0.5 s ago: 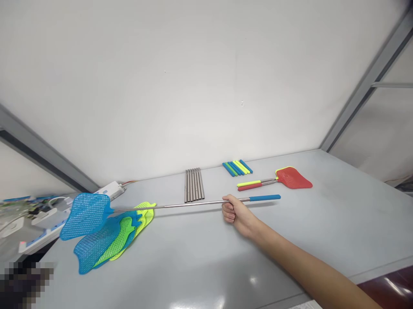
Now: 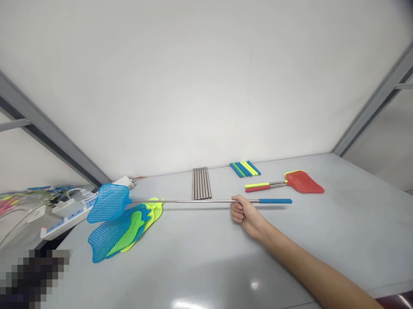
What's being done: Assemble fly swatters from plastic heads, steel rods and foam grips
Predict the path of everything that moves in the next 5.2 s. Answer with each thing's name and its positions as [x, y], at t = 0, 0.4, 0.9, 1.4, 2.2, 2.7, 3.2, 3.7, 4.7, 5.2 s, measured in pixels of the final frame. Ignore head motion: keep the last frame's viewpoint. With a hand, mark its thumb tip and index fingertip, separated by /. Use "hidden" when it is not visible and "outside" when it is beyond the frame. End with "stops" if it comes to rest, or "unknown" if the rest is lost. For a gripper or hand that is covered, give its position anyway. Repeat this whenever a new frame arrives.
blue fly swatter with telescopic steel rod and blue grip: [192, 201] [187, 205] [179, 221] [175, 220] [176, 218] [176, 216] [176, 216] [179, 212] stops
right hand: [234, 197]/[242, 208] [232, 198]/[241, 210] [225, 203]/[232, 220] [222, 207]/[233, 220] [229, 208]/[238, 218] [230, 207]/[240, 217] [231, 205]/[241, 214] [233, 203]/[242, 212] [235, 200]/[245, 208] [236, 199]/[246, 207]

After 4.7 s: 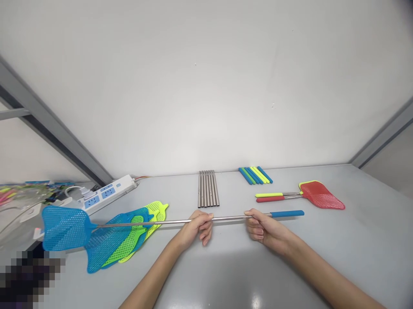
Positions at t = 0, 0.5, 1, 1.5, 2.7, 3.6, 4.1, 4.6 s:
left hand: [213, 215]/[201, 229] [210, 214]/[198, 229] [208, 214]/[196, 229] [210, 212]/[198, 229] [207, 207]/[198, 227] stops
right hand: [247, 212]/[259, 223] [249, 211]/[261, 221] [249, 211]/[262, 221] [249, 208]/[261, 220] [251, 205]/[259, 221] stops

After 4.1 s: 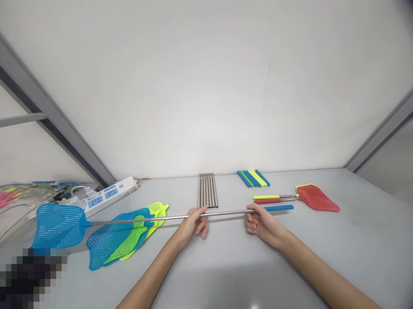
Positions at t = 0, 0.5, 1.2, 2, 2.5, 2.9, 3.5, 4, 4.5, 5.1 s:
blue fly swatter with telescopic steel rod and blue grip: [176, 217] [176, 219] [168, 215] [163, 219] [157, 227] [158, 229] [158, 225] [157, 223] [155, 222] [153, 222]
left hand: [207, 207]/[198, 232] [208, 208]/[199, 232] [211, 210]/[210, 226] [222, 213]/[221, 232] [226, 219]/[230, 241] [226, 220]/[228, 241] [221, 215]/[213, 230] [218, 212]/[210, 229] [213, 211]/[204, 227] [212, 211]/[201, 227]
right hand: [249, 206]/[255, 219] [248, 206]/[254, 220] [243, 211]/[247, 230] [241, 214]/[243, 234] [237, 221]/[243, 238] [238, 222]/[246, 237] [245, 215]/[254, 227] [245, 213]/[255, 226] [247, 211]/[257, 223] [246, 210]/[256, 222]

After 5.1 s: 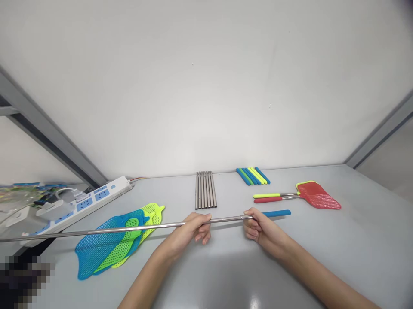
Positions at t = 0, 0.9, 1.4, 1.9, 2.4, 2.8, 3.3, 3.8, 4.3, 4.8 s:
blue fly swatter with telescopic steel rod and blue grip: [146, 227] [145, 225] [144, 226] [145, 226] [146, 225] [152, 227] [152, 229] [153, 227] [154, 225] [155, 224]
left hand: [211, 214]/[199, 232] [207, 213]/[197, 232] [207, 212]/[195, 232] [206, 212]/[195, 232] [204, 212]/[194, 232] [208, 215]/[201, 239] [209, 216]/[207, 240] [205, 214]/[196, 236] [202, 213]/[191, 235] [198, 213]/[186, 234]
right hand: [247, 211]/[257, 223] [249, 209]/[259, 221] [249, 209]/[259, 220] [250, 208]/[259, 218] [253, 207]/[259, 216] [248, 210]/[255, 230] [249, 212]/[261, 227] [254, 208]/[266, 220] [256, 206]/[265, 216] [257, 205]/[267, 215]

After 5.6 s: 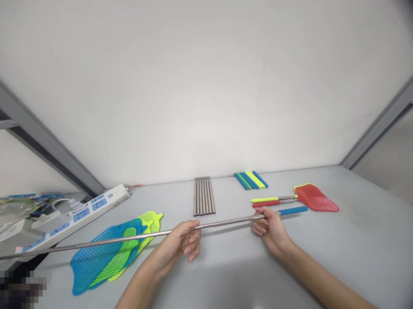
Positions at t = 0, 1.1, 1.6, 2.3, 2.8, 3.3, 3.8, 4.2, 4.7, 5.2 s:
blue fly swatter with telescopic steel rod and blue grip: [154, 234] [154, 230] [154, 230] [151, 233] [150, 233] [150, 236] [149, 241] [152, 240] [162, 236] [206, 209]
left hand: [200, 220]/[191, 244] [195, 220]/[184, 241] [199, 221]/[187, 242] [200, 219]/[190, 243] [195, 216]/[185, 238] [199, 220]/[194, 244] [202, 221]/[211, 243] [204, 222]/[214, 242] [207, 219]/[217, 230] [163, 205]/[178, 208]

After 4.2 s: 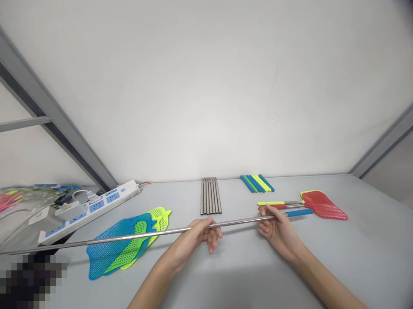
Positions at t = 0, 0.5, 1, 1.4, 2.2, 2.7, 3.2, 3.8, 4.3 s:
blue fly swatter with telescopic steel rod and blue grip: [165, 233] [174, 230] [215, 208] [246, 222] [253, 230] [255, 236] [258, 239] stops
left hand: [214, 219]/[222, 239] [217, 217]/[226, 228] [176, 200]/[189, 204] [210, 213]/[224, 215] [217, 220]/[231, 238] [221, 230]/[237, 262] [222, 232]/[235, 265] [221, 232]/[233, 268] [222, 232]/[231, 266]
right hand: [268, 207]/[265, 215] [260, 213]/[250, 218] [297, 201]/[293, 208] [270, 212]/[265, 220] [263, 218]/[255, 230] [258, 221]/[249, 237] [258, 222]/[246, 243] [258, 223]/[245, 244] [256, 224]/[242, 241]

